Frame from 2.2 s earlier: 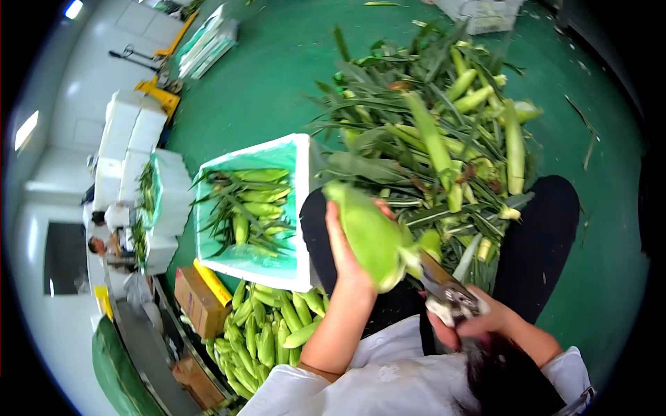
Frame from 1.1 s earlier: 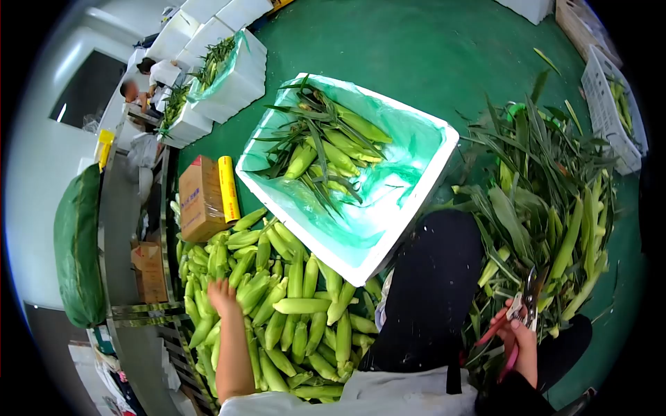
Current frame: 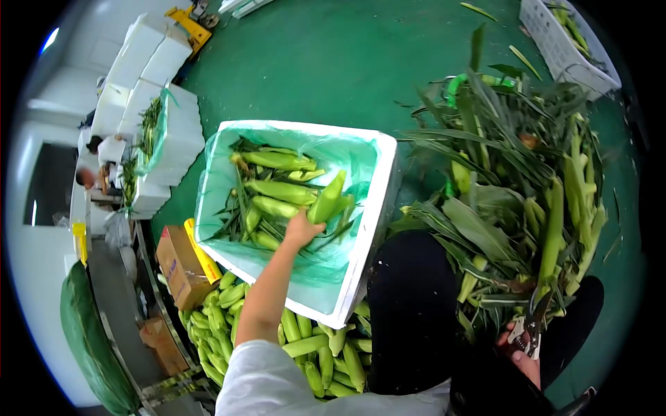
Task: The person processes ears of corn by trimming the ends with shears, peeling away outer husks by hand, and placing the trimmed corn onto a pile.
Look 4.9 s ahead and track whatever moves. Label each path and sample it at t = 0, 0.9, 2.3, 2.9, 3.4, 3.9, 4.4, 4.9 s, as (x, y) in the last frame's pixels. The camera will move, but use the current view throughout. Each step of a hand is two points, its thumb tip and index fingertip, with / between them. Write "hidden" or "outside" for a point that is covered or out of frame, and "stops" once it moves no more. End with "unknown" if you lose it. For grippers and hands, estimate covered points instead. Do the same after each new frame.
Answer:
pruning shears with pink handles: (524, 335) (545, 345) (530, 380) (518, 377) (510, 345) (517, 358) (530, 375) (553, 365)
green ear of corn: (327, 198) (506, 349) (500, 348) (261, 340) hidden hidden hidden hidden
green ear of corn: (275, 206) (275, 206) (275, 206) (275, 206) (275, 206) (280, 205) (493, 341) (501, 382)
left hand: (324, 226)/(307, 210) (473, 385)/(492, 346) (490, 359)/(505, 315) (245, 339)/(258, 323) (238, 229)/(240, 222) (272, 205)/(278, 203) (492, 369)/(495, 325) (508, 384)/(507, 368)
right hand: (519, 349)/(513, 325) (529, 366)/(533, 347) (511, 404)/(513, 381) (498, 399)/(500, 367) (504, 355)/(489, 343) (491, 379)/(490, 353) (503, 402)/(532, 348) (538, 389)/(538, 376)

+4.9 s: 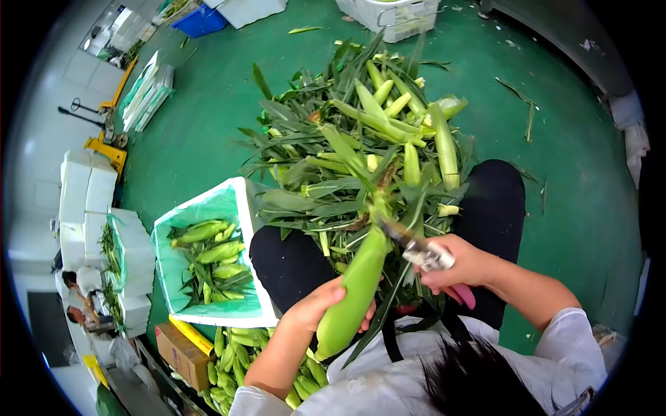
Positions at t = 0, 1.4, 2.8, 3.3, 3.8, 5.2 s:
pruning shears with pink handles: (425, 253) (421, 262) (426, 277) (428, 251) (386, 269) (380, 285)
ear of corn with long stalk: (220, 253) (216, 247) (355, 299) (306, 279) (306, 256) (300, 256)
left hand: (341, 286)/(375, 280) (209, 245)/(217, 243) (344, 322)/(368, 297) (315, 312)/(330, 276) (291, 274)/(280, 242) (260, 247)/(299, 217)
right hand: (421, 284)/(419, 272) (416, 263)/(411, 262) (417, 304)/(411, 289) (427, 274)/(410, 261) (367, 298)/(370, 252) (370, 324)/(358, 302)

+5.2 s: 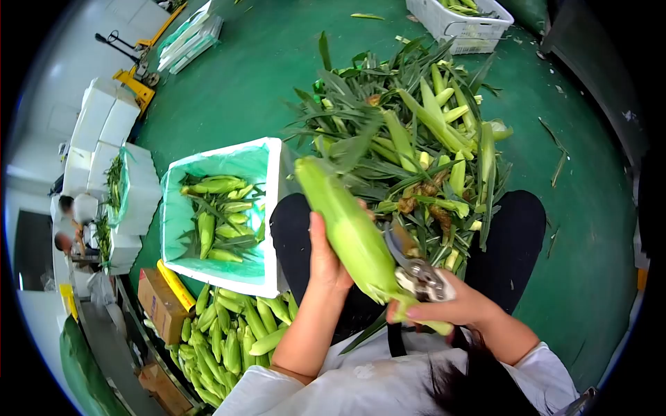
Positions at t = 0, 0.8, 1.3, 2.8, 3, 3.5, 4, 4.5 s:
pruning shears with pink handles: (421, 279) (464, 244) (469, 189) (398, 230) (403, 208) (446, 177) (413, 183) (513, 146)
ear of corn with long stalk: (351, 231) (371, 260) (345, 276) hidden hidden hidden hidden hidden
left hand: (308, 211)/(351, 192) (385, 254)/(364, 228) (310, 258)/(344, 228) (401, 328)/(398, 289) (396, 286)/(404, 257) (393, 194)/(376, 154) (386, 180)/(374, 163) (383, 212)/(382, 183)
right hand: (406, 315)/(393, 291) (430, 251)/(465, 212) (442, 206)/(448, 185) (395, 240)/(393, 219) (399, 223)/(403, 207) (432, 180)/(433, 178) (402, 190)/(409, 185) (506, 130)/(502, 139)

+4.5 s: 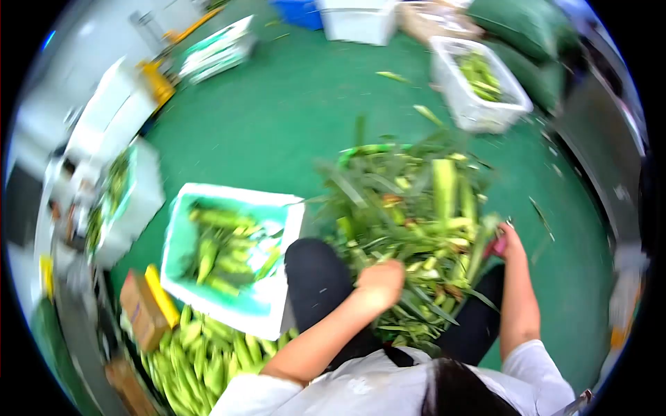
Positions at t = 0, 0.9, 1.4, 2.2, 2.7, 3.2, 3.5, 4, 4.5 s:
pruning shears with pink handles: (502, 237) (484, 254) (421, 262) (449, 296) (458, 299) (467, 324) (465, 325) (476, 305) (459, 308)
ear of corn with silk tuft: (221, 218) (221, 218) (237, 218) (235, 240) (424, 301) (418, 316) (416, 317) (435, 310) (431, 274)
heap of corn husks and leaves: (411, 229) (406, 214) stops
left hand: (389, 292)/(391, 267) (217, 233)/(213, 233) (234, 212)/(218, 218) (232, 234)/(253, 215) (422, 313)/(419, 274) (408, 332)/(419, 315) (398, 325)/(420, 322) (441, 316)/(437, 298) (432, 286)/(421, 259)
right hand: (499, 223)/(493, 229) (466, 262)/(476, 242) (413, 259)/(419, 252) (442, 311)/(435, 288) (445, 318)/(459, 278) (469, 342)/(445, 333) (467, 347)/(443, 331) (467, 313)/(460, 315) (459, 320)/(437, 316)

